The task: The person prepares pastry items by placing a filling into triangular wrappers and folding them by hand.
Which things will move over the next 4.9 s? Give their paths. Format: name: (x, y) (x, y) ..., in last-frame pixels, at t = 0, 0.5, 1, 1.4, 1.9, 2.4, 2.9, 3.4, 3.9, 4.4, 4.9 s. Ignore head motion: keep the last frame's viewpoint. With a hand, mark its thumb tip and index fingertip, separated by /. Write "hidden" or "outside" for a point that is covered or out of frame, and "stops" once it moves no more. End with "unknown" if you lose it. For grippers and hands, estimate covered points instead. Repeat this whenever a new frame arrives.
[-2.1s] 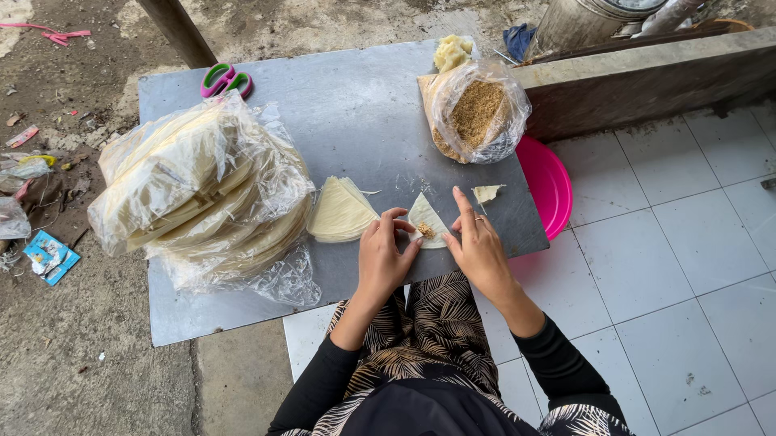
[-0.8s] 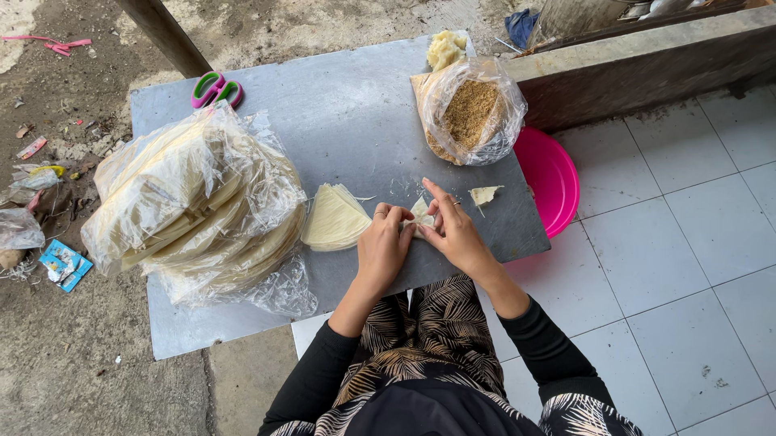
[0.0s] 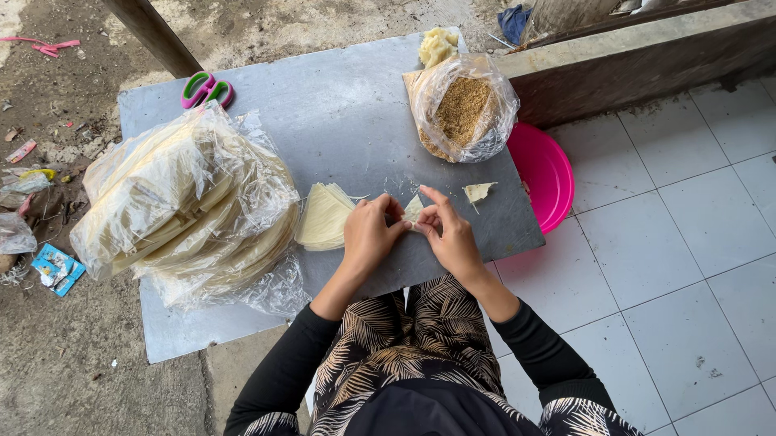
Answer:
triangular pastry wrapper: (412, 214) (412, 216) (412, 223) (415, 213) (420, 201) (577, 200) hidden hidden hidden hidden hidden
triangular pastry wrapper: hidden hidden hidden hidden hidden hidden (338, 219) (393, 219) (406, 235) stops
left hand: (408, 225)/(396, 216) (407, 226)/(400, 222) (407, 226)/(391, 208) (357, 235)/(336, 221) (348, 240)/(342, 233) (331, 240)/(333, 231) (340, 232)/(333, 228) (401, 239)/(396, 220) (394, 236)/(386, 228) (399, 238)/(392, 231) (400, 237)/(394, 230)
right hand: (417, 223)/(425, 188) (416, 223)/(422, 188) (426, 251)/(405, 216) (414, 221)/(394, 184) (418, 206)/(428, 166) (593, 174)/(617, 153) (386, 241)/(380, 210) (438, 208)/(439, 174) (479, 40)/(455, 29) (465, 49)/(452, 45) (466, 55)/(467, 50)

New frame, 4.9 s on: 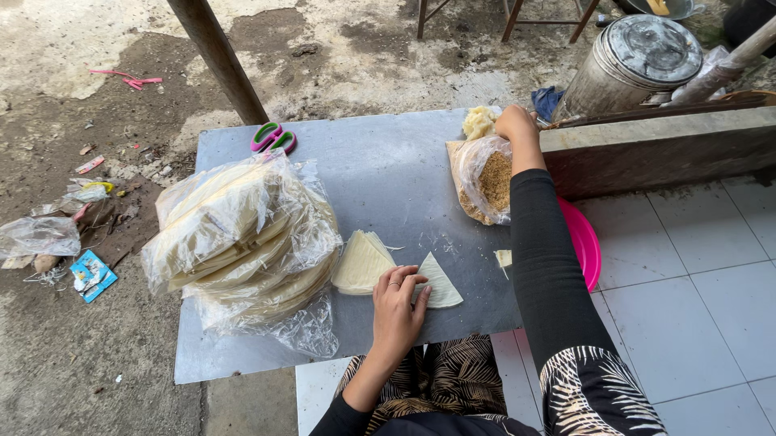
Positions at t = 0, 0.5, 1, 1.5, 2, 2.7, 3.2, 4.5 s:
left hand: (429, 288)/(423, 281) (428, 288)/(422, 281) (430, 289)/(424, 281) (429, 290)/(423, 282) (427, 290)/(420, 282) (423, 288)/(410, 276) (422, 291)/(406, 274) (425, 293)/(410, 286)
right hand: (502, 124)/(502, 120) (504, 119)/(492, 112) (500, 119)/(480, 114) (499, 124)/(480, 112) (497, 118)/(489, 112) (462, 259)/(433, 252) (454, 272)/(430, 260) (454, 277)/(429, 260)

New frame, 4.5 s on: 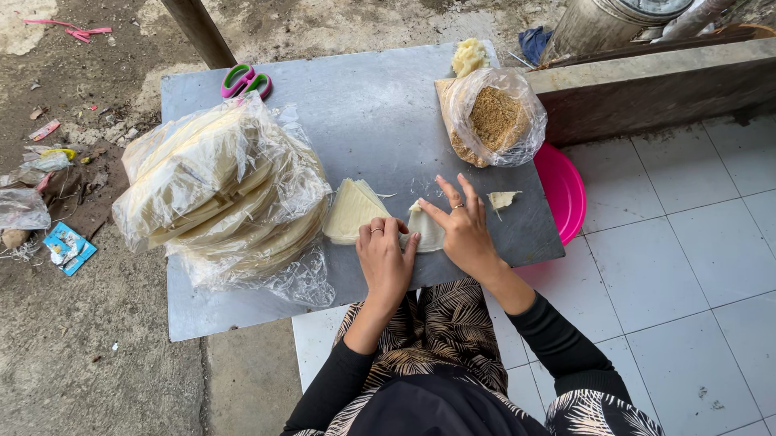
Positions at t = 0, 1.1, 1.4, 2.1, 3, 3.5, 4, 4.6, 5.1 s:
small torn wrapper scrap: (502, 200) (502, 200) (502, 200) (502, 200) hidden hidden hidden (497, 122) (470, 185)
small dab of pale paste: (416, 206) (408, 208) (484, 151) (524, 90) (534, 71) (499, 72) (491, 79) (537, 72) (506, 133)
right hand: (446, 220)/(421, 203) (429, 224)/(413, 207) (495, 179)/(488, 153) (505, 126)/(536, 83) (514, 116)/(554, 66) (489, 120)/(509, 69) (468, 133)/(502, 76) (493, 120)/(547, 70) (475, 185)/(505, 135)

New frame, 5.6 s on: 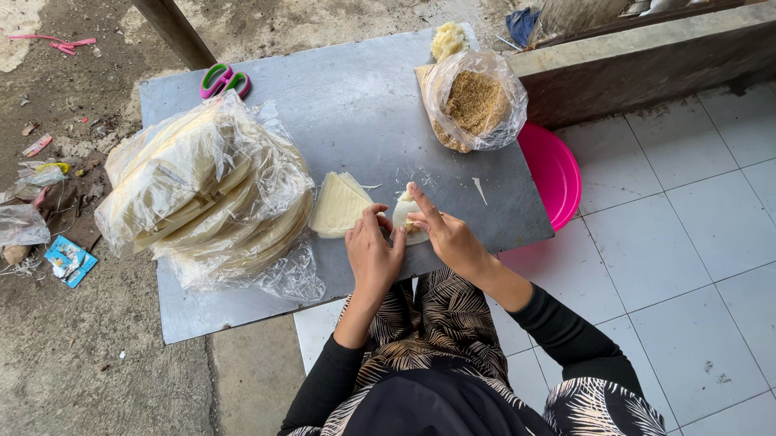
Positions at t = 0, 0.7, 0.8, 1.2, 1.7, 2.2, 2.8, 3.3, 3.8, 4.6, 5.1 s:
small torn wrapper scrap: (412, 223) (418, 214) (432, 205) (484, 112) (469, 119) stops
small dab of pale paste: (406, 194) (433, 178) (460, 158) (510, 64) (513, 114) (454, 186) (425, 195) (417, 186) (419, 176) (415, 182) (384, 186)
left hand: (402, 229)/(384, 208) (402, 229)/(386, 209) (403, 229)/(387, 209) (401, 229)/(384, 210) (412, 237)/(388, 208) (409, 248)/(407, 233) (406, 229)/(404, 226) (400, 228)/(401, 221) (406, 226)/(397, 225) (406, 227)/(390, 220) (362, 234)/(336, 225)
right hand: (421, 223)/(417, 186) (426, 214)/(443, 168) (439, 200)/(468, 152) (483, 103)/(523, 58) (483, 151)/(525, 110) (435, 223)/(465, 181) (415, 234)/(434, 187) (418, 219)/(425, 177) (410, 222)/(421, 168) (415, 227)/(422, 173) (414, 220)/(395, 179)

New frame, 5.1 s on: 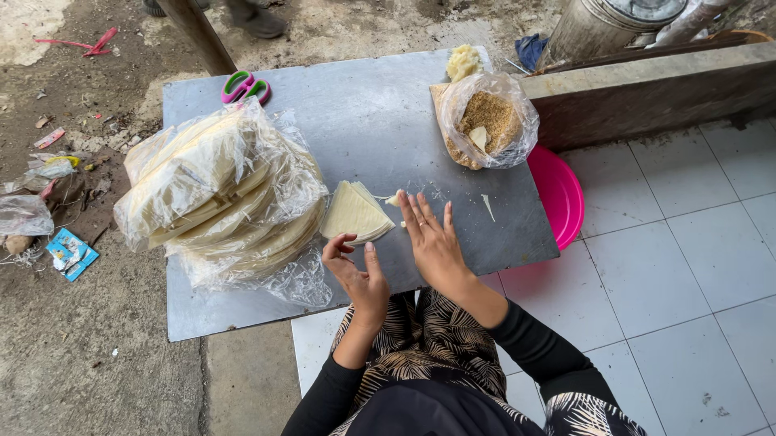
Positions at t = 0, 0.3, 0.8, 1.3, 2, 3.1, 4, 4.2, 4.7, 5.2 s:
triangular pastry wrapper: (405, 224) (418, 216) (554, 190) hidden hidden hidden hidden hidden hidden hidden
triangular pastry wrapper: hidden hidden hidden hidden (350, 218) (437, 240) (432, 236) stops
small dab of pale paste: (394, 200) (440, 167) (623, 160) (489, 158) (350, 191) (442, 221) (435, 209) (427, 209) (423, 212) (421, 218)
left hand: (370, 245)/(345, 235) (366, 240)/(338, 223) (360, 238)/(353, 213) (360, 242)/(343, 208) (354, 242)/(326, 213) (411, 253)/(403, 239) (423, 247)/(402, 224) (424, 249)/(403, 225) (423, 247)/(401, 223) (422, 246)/(397, 219)
right hand: (421, 234)/(405, 193) (430, 215)/(452, 164) (558, 188)/(631, 162) (453, 199)/(496, 156) (360, 238)/(358, 183) (469, 232)/(444, 216) (457, 218)/(441, 207) (462, 216)/(434, 204) (452, 220)/(424, 211) (450, 225)/(421, 217)

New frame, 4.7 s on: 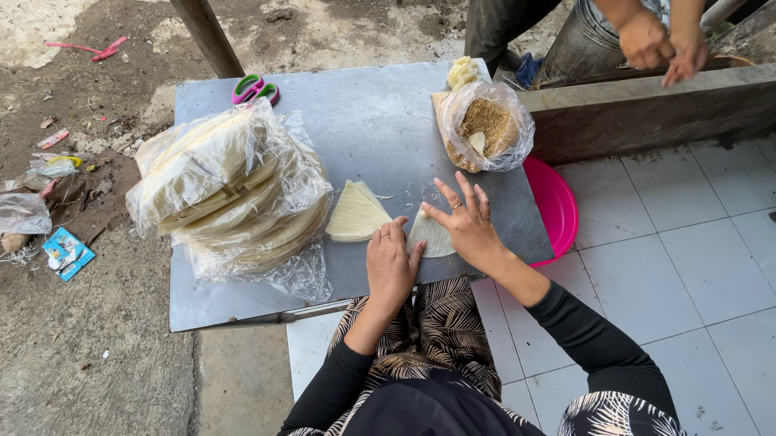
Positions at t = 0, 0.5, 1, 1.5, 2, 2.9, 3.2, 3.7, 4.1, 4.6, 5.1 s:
small torn wrapper scrap: (477, 142) (477, 142) (477, 142) (485, 142) (476, 149) (498, 139) (500, 158) (435, 231) (439, 230) (485, 157) (485, 133)
small dab of pale paste: (423, 211) (421, 216) (502, 126) (484, 100) (481, 101) (512, 88) (548, 117) (435, 212) (441, 219) (527, 123) (477, 190)
left hand: (423, 243)/(403, 219) (422, 242)/(399, 215) (423, 243)/(407, 237) (420, 243)/(407, 240) (421, 243)/(408, 240) (414, 241)/(405, 230) (413, 242)/(401, 229) (410, 240)/(399, 225) (412, 242)/(398, 225) (413, 245)/(399, 226) (429, 261)/(418, 228)
right hand: (451, 219)/(425, 209) (450, 223)/(422, 215) (498, 154)/(501, 128) (484, 139)/(493, 95) (475, 146)/(489, 96) (486, 131)/(520, 86) (503, 157)/(544, 116) (434, 241)/(440, 206) (439, 239)/(447, 209) (492, 153)/(530, 120) (460, 225)/(485, 184)

